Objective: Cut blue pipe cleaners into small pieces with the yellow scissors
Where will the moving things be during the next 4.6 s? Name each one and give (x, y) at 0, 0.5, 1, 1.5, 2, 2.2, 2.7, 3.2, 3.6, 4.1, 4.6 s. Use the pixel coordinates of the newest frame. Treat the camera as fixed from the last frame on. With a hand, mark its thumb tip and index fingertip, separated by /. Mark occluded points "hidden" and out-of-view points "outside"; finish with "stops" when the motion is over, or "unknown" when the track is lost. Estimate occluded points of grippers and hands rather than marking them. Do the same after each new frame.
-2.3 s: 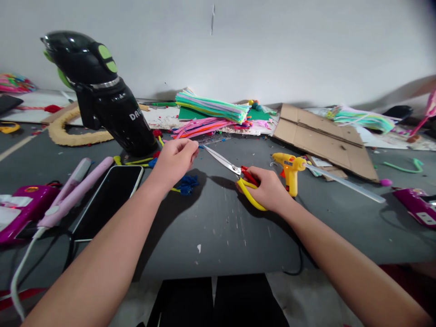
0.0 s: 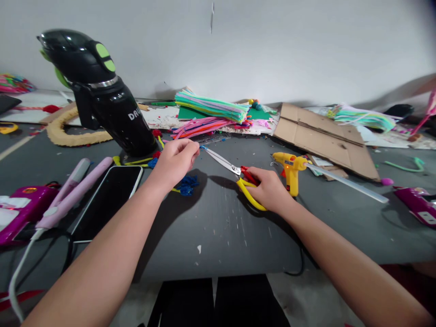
yellow and red handled scissors: (240, 173) (241, 172) (241, 172) (242, 170) (242, 171) (243, 170) (241, 174) (241, 175) (241, 175) (241, 175) (251, 157)
short blue pipe cleaner piece: (202, 147) (202, 146) (203, 145) (204, 142) (204, 143) (203, 144) (199, 153) (199, 153) (200, 153) (199, 153) (219, 165)
left hand: (200, 147)/(194, 158) (201, 146)/(198, 157) (201, 146)/(199, 156) (203, 149)/(202, 146) (203, 148)/(203, 150) (202, 149)/(202, 152) (199, 156)/(199, 159) (198, 157)/(197, 160) (199, 157)/(196, 160) (197, 156)/(196, 156) (216, 165)/(216, 167)
right hand: (245, 185)/(253, 186) (243, 184)/(254, 186) (243, 183)/(252, 186) (242, 181)/(253, 185) (242, 183)/(252, 185) (241, 184)/(252, 184) (243, 187)/(254, 186) (244, 187)/(254, 186) (245, 187)/(254, 187) (243, 187)/(254, 187) (236, 178)/(248, 177)

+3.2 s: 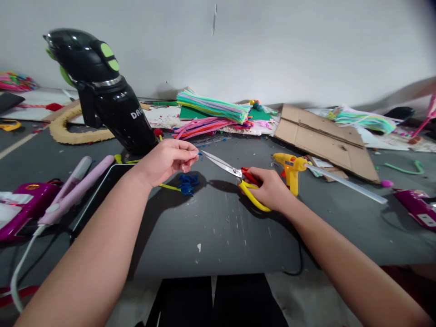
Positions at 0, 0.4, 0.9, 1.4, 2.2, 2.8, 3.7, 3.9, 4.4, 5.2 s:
yellow and red handled scissors: (241, 174) (241, 174) (242, 175) (251, 157) (252, 157) (253, 157) (252, 157) (254, 156) (259, 154) (257, 154)
short blue pipe cleaner piece: (200, 153) (201, 153) (200, 152) (219, 164) (232, 176) (235, 177) (234, 177) (231, 171) (231, 169) (233, 175)
left hand: (199, 156)/(198, 159) (200, 156)/(197, 159) (198, 155)/(197, 156) (217, 164)/(216, 166) (230, 176)/(225, 181) (238, 179)/(232, 180) (234, 177)/(232, 180) (228, 170)/(226, 173) (228, 169)/(228, 171) (231, 177)/(231, 174)
right hand: (244, 187)/(254, 186) (245, 187)/(254, 187) (243, 187)/(254, 187) (236, 177)/(248, 177) (236, 179)/(245, 175) (237, 179)/(248, 176) (236, 179)/(247, 176) (238, 177)/(247, 175) (239, 173)/(252, 171) (239, 176)/(250, 172)

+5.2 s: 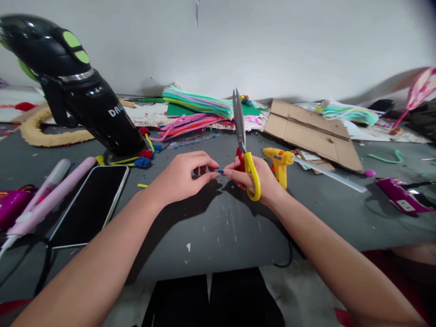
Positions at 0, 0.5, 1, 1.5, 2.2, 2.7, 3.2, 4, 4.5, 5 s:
yellow and red handled scissors: (244, 150) (244, 151) (241, 159) (230, 171) (231, 170) (230, 171) (231, 170) stops
short blue pipe cleaner piece: (221, 172) (220, 171) (203, 156) (186, 148) stops
left hand: (218, 174)/(218, 172) (218, 172)/(218, 174) (197, 156)/(202, 159) (176, 145)/(184, 149) stops
right hand: (226, 172)/(238, 168) (224, 174)/(238, 169) (230, 172)/(247, 174) (228, 183)/(243, 183) (231, 182)/(244, 183) stops

